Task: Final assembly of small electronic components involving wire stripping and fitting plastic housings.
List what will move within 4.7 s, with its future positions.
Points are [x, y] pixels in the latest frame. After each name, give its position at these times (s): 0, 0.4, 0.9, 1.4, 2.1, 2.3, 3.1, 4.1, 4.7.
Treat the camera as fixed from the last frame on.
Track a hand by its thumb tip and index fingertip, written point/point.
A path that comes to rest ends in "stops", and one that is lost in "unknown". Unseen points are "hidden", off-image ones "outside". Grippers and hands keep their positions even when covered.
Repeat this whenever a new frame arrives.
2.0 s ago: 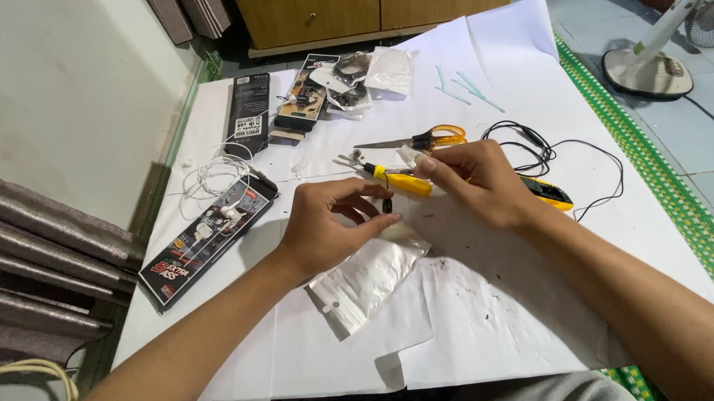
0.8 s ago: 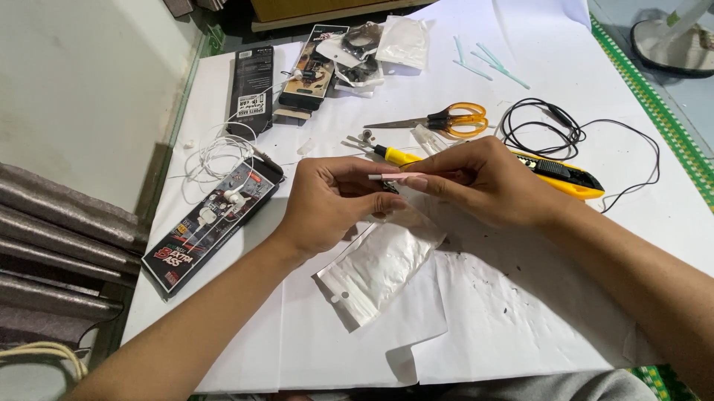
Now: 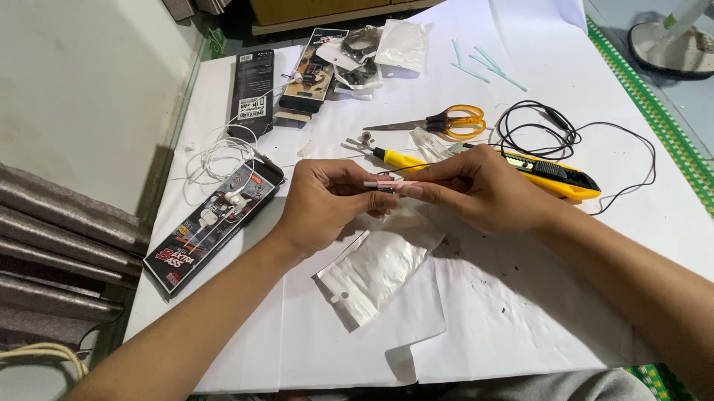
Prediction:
pink-handled small metal tool: [399, 184] [399, 190] [407, 185] [399, 192] [428, 159] [429, 131] [451, 165] hidden [450, 216]
black wired earphone: [386, 187] [387, 180] [390, 177] [387, 180] [386, 179] [391, 194] [388, 178] [401, 180] [424, 155]
left hand: [396, 203]/[389, 183] [397, 203]/[390, 187] [390, 198]/[386, 182] [391, 212]/[388, 193] [388, 192]/[379, 175] [400, 207]/[398, 188] [385, 186]/[386, 171] [393, 178]/[398, 188] [384, 185]/[391, 172]
right hand: [410, 196]/[396, 186] [415, 202]/[401, 193] [422, 195]/[410, 190] [409, 203]/[392, 189] [435, 161]/[425, 179] [442, 130]/[441, 174] [427, 206]/[451, 198] [407, 191]/[395, 174] [430, 174]/[432, 168]

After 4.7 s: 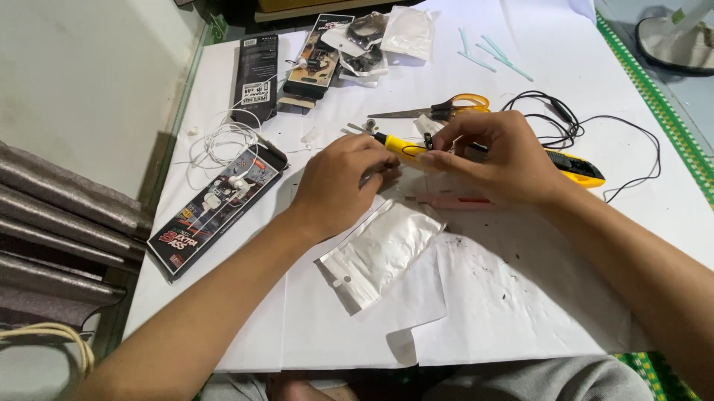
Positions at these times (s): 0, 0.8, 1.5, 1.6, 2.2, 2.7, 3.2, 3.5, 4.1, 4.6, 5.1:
black wired earphone: [428, 141] [419, 172] [417, 174] [416, 175] [418, 178] [416, 186] stops
small dark earbud cap: hidden [395, 161] [386, 168] [387, 170] [394, 188] [406, 189] [408, 191] [410, 191] hidden hidden hidden
left hand: [387, 171]/[395, 159] [386, 168]/[396, 150] [391, 184]/[389, 164] [395, 185]/[398, 159] [398, 205]/[396, 190] [404, 201]/[407, 196] [407, 196]/[406, 197] [407, 189]/[414, 182] [410, 185]/[412, 182] [412, 190]/[408, 186] [409, 186]/[408, 187]
right hand: [434, 161]/[435, 155] [421, 195]/[419, 193] [421, 199]/[415, 194] [423, 197]/[417, 189] [424, 201]/[418, 198] [420, 207]/[423, 211] [415, 215]/[416, 220] [412, 215]/[417, 222] [409, 209]/[414, 217] stops

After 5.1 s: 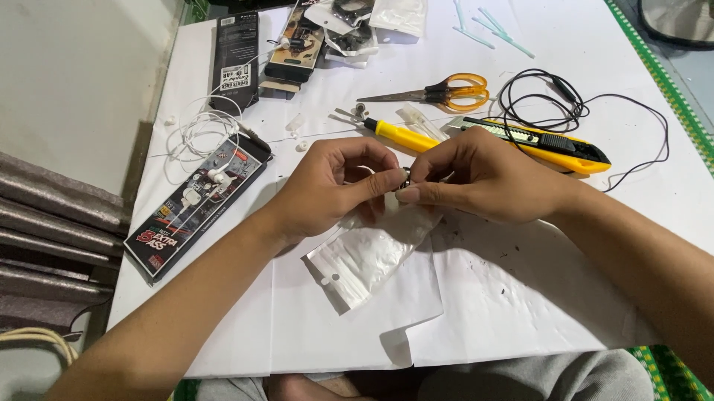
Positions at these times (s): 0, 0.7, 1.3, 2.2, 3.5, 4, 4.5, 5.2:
black wired earphone: [406, 178] [409, 147] [406, 178] [401, 187] [392, 195] [393, 187] [393, 187] [388, 190]
small dark earbud cap: hidden [378, 136] [399, 172] [395, 187] [388, 196] [389, 187] [387, 188] [383, 191]
left hand: [401, 179]/[401, 179] [373, 140]/[378, 130] [400, 164]/[414, 165] [402, 173]/[404, 186] [400, 183]/[388, 201] [398, 171]/[382, 202] [397, 171]/[386, 197] [393, 181]/[388, 199]
right hand: [405, 201]/[407, 214] [409, 164]/[414, 210] [409, 194]/[442, 216] [400, 200]/[412, 231] [400, 207]/[399, 194] [402, 203]/[399, 193] [405, 201]/[398, 195] [397, 200]/[389, 194]

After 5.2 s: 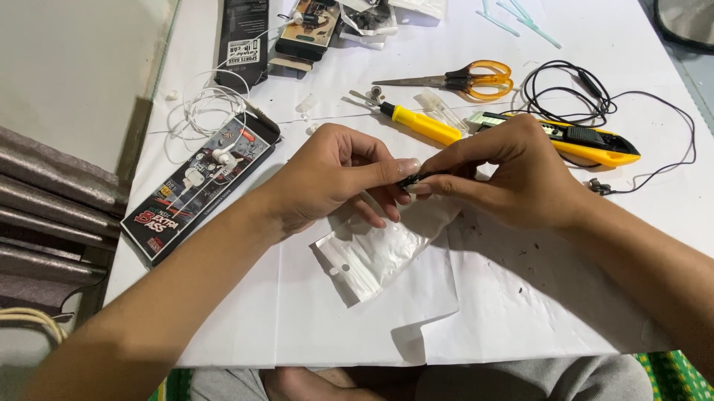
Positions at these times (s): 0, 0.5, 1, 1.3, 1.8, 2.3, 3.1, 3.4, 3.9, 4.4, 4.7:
black wired earphone: [409, 180] [412, 173] [411, 167] [416, 157] [416, 152] [408, 163] [401, 184] [401, 187] [402, 182] [410, 160] [408, 163]
small dark earbud cap: [404, 182] [404, 167] [396, 133] [402, 140] [398, 135] [394, 134] [401, 172] [406, 180] [410, 166] [413, 152] [413, 154]
left hand: [416, 171]/[407, 191] [413, 151]/[399, 176] [392, 121]/[400, 130] [398, 132]/[400, 137] [395, 126]/[395, 135] [390, 121]/[400, 135] [411, 145]/[376, 184] [421, 157]/[388, 197] [424, 159]/[393, 174] [408, 153]/[406, 159] [406, 158]/[408, 156]
right hand: [420, 191]/[410, 185] [423, 185]/[417, 178] [428, 168]/[418, 190] [430, 156]/[417, 183] [432, 151]/[418, 160] [429, 170]/[413, 163] [420, 192]/[408, 196] [420, 192]/[406, 195] [420, 187]/[405, 184] [430, 159]/[415, 156] [426, 165]/[414, 161]

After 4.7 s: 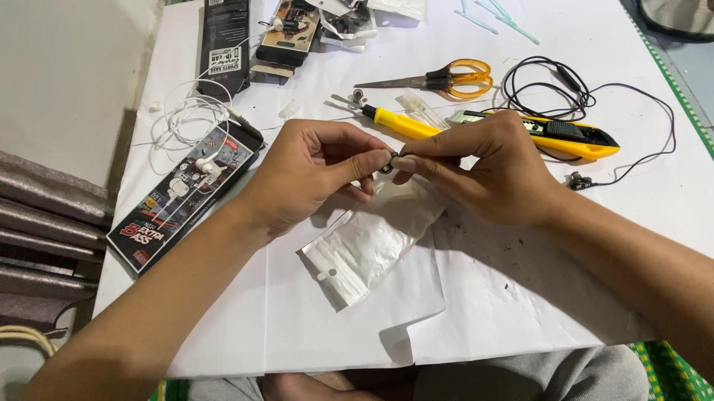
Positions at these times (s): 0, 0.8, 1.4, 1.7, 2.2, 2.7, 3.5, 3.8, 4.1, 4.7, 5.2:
black wired earphone: [388, 165] [387, 160] [390, 157] [392, 162] [406, 169] [411, 162] [403, 140] stops
small dark earbud cap: [393, 156] [389, 156] [392, 152] [395, 158] [401, 159] [408, 159] [400, 138] stops
left hand: [386, 160]/[389, 158] [396, 173]/[390, 143] [383, 166]/[390, 140] [385, 171]/[384, 157] [396, 169]/[397, 171] [411, 173]/[412, 149] [405, 152]/[399, 141] [400, 149]/[397, 135] [396, 144]/[397, 134] [404, 156]/[395, 134] [404, 155]/[393, 134]
right hand: [405, 166]/[393, 163] [405, 158]/[392, 167] [402, 175]/[404, 162] [401, 177]/[403, 170] [408, 157]/[409, 170] [413, 146]/[416, 168] [414, 137]/[421, 156] [413, 139]/[418, 157] [412, 134]/[414, 158] [413, 133]/[420, 160] [412, 143]/[412, 157]

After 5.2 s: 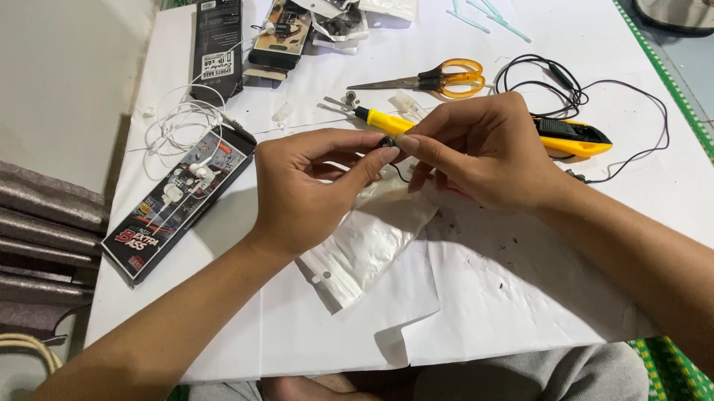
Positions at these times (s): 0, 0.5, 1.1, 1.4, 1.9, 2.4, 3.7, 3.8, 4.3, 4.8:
black wired earphone: [388, 143] [383, 142] [390, 154] [388, 160] [384, 168] [370, 127] [356, 126] [357, 124] [359, 131] [358, 134]
small dark earbud cap: [387, 140] [381, 140] [388, 152] [387, 158] [383, 167] [370, 125] [355, 124] [355, 123] hidden hidden
left hand: [393, 156]/[381, 136] [383, 150]/[381, 135] [386, 159]/[386, 143] [389, 167]/[391, 149] [382, 171]/[384, 157] [375, 133]/[374, 119] [369, 131]/[357, 123] [369, 130]/[358, 121] [375, 139]/[374, 119] [373, 142]/[371, 126]
right hand: [400, 144]/[401, 158] [404, 155]/[392, 150] [398, 175]/[398, 158] [399, 178]/[394, 170] [391, 184]/[394, 184] [396, 167]/[388, 108] [422, 125]/[447, 18] [418, 129]/[441, 23] [415, 130]/[432, 31] [416, 129]/[439, 31]

